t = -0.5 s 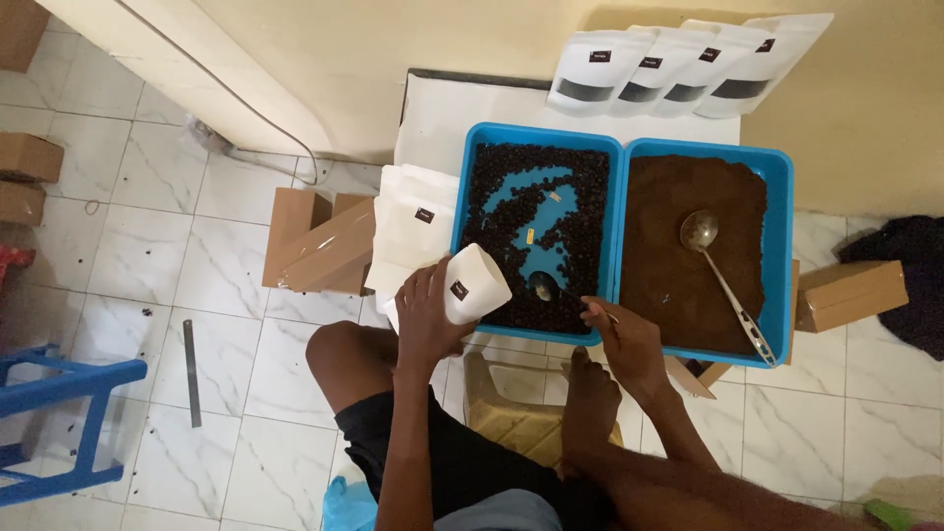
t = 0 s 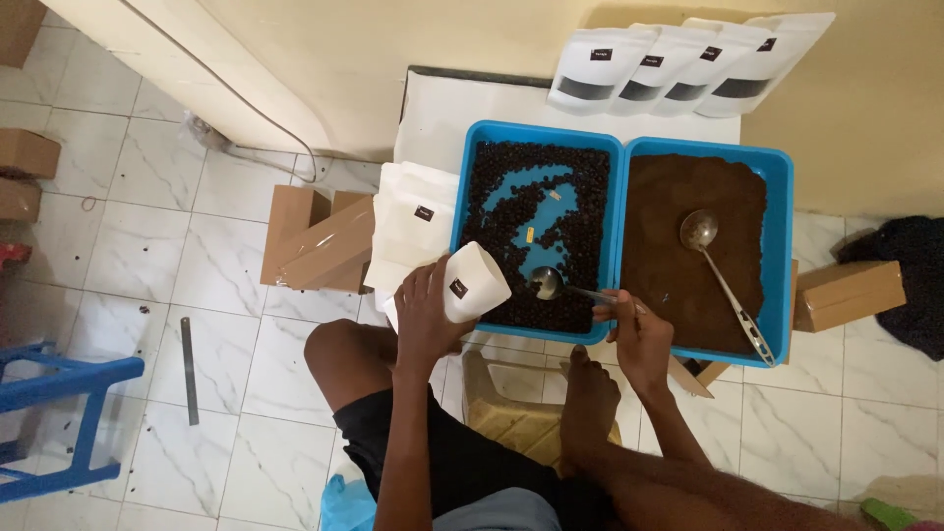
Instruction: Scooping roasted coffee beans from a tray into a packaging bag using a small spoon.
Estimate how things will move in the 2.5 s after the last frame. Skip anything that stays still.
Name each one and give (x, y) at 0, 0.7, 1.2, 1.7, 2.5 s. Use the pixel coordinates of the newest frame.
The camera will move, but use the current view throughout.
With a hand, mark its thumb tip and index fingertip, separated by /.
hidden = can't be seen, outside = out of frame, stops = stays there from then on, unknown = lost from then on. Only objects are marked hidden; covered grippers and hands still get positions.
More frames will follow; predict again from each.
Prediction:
white packaging pouch with dark label: (469, 286) (473, 285) (471, 285) (473, 273) (294, 319)
small metal spoon: (583, 292) (607, 285) (553, 293) (604, 296) (645, 286)
left hand: (478, 317)/(446, 256) (478, 321)/(450, 254) (476, 321)/(450, 254) (483, 311)/(453, 245) (369, 364)/(233, 262)
right hand: (627, 295)/(603, 293) (665, 285)/(632, 285) (590, 312)/(573, 293) (619, 324)/(603, 310) (713, 293)/(673, 275)

